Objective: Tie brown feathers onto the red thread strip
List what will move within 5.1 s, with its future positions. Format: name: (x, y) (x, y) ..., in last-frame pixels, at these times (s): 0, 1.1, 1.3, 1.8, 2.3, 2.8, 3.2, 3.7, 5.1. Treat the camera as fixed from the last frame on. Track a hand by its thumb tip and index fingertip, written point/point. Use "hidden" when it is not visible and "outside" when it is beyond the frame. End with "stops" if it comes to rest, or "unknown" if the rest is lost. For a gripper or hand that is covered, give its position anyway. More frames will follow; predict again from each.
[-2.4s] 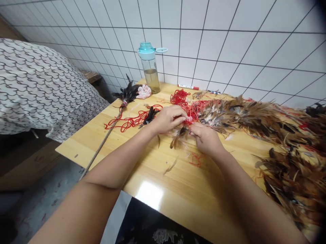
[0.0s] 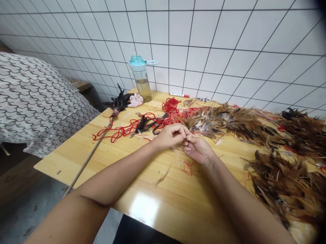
small brown feather bundle with red thread: (183, 140) (181, 143) (181, 144) (180, 143) (180, 144) (182, 142) hidden hidden (186, 130)
left hand: (186, 136)/(183, 139) (184, 139)/(188, 135) (184, 139)/(187, 138) (186, 135)/(186, 135) (186, 134)/(187, 134) (185, 134)/(188, 131) (183, 132)/(188, 132) (182, 132)/(187, 132) (179, 130)/(182, 131)
right hand: (184, 138)/(187, 135) (182, 137)/(182, 136) (181, 138)/(182, 136) (182, 137)/(186, 139) (184, 134)/(186, 137) (183, 133)/(186, 137) (183, 132)/(185, 138) (183, 132)/(184, 138) (192, 130)/(192, 127)

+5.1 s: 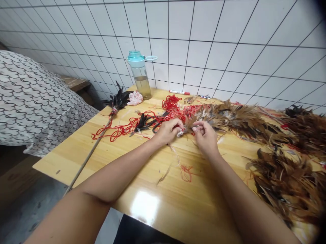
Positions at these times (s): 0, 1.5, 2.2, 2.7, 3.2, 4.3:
left hand: (180, 129)/(182, 130) (182, 134)/(187, 135) (178, 134)/(180, 135) (186, 138)/(184, 138) (183, 134)/(182, 136) (185, 137)/(185, 137)
right hand: (193, 129)/(193, 125) (190, 138)/(189, 136) (190, 140)/(189, 139) (191, 139)/(190, 139) (191, 138)/(191, 138) (188, 135)/(188, 138)

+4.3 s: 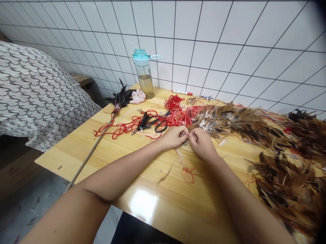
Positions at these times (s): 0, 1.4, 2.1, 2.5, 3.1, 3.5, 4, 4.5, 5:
left hand: (187, 137)/(187, 138) (185, 137)/(190, 135) (187, 133)/(188, 133) (188, 135)/(189, 132) (187, 133)/(188, 132) (187, 133)/(188, 131) (189, 129)/(186, 128) stops

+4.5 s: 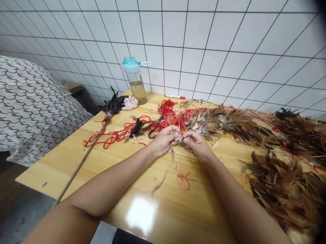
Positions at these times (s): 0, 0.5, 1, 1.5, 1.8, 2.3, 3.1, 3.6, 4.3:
right hand: (183, 140)/(183, 138) (184, 135)/(185, 142) (181, 141)/(180, 141) (183, 138)/(183, 136) (181, 142)/(182, 141) (183, 140)/(183, 142) (194, 132)/(196, 140) (184, 136)/(182, 132) (182, 139)/(182, 141)

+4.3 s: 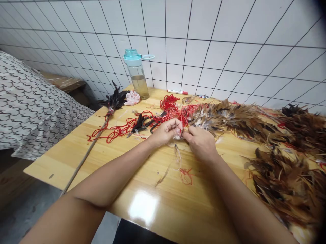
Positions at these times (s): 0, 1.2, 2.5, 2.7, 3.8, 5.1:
small brown feather bundle with red thread: (182, 132) (185, 127) (316, 214) (298, 204) hidden hidden
loose red thread scrap: (186, 176) (186, 176) (186, 176) (186, 176) (182, 157) hidden
left hand: (184, 131)/(181, 131) (186, 134)/(181, 127) (182, 138)/(181, 136) (181, 138)/(180, 136) (183, 154)/(184, 158) (201, 135)/(202, 138)
right hand: (185, 135)/(185, 137) (186, 133)/(187, 134) outside (315, 217)/(315, 222) (216, 145)/(214, 143) (219, 143)/(218, 135)

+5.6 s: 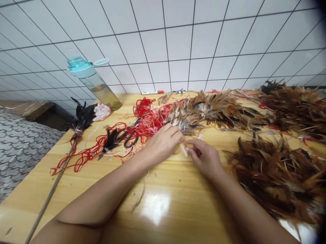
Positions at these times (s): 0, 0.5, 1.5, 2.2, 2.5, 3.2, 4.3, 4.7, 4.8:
small pale brown feather: (184, 148) (186, 145) (187, 144) (187, 142) (188, 143) (198, 133) (196, 133) (195, 134) (194, 135)
left hand: (179, 140)/(179, 142) (184, 143)/(183, 143) (185, 141)/(189, 140) (189, 141)/(184, 142) (190, 143)/(186, 143) (174, 133)/(176, 134) (167, 134)/(168, 136) (184, 138)/(180, 139) (188, 139)/(183, 140)
right hand: (188, 149)/(185, 143) (185, 150)/(183, 146) (189, 145)/(189, 150) (189, 146)/(187, 142) (188, 146)/(186, 148) (196, 139)/(194, 141) (194, 140)/(193, 144) (193, 141)/(192, 144) (192, 142)/(191, 146)

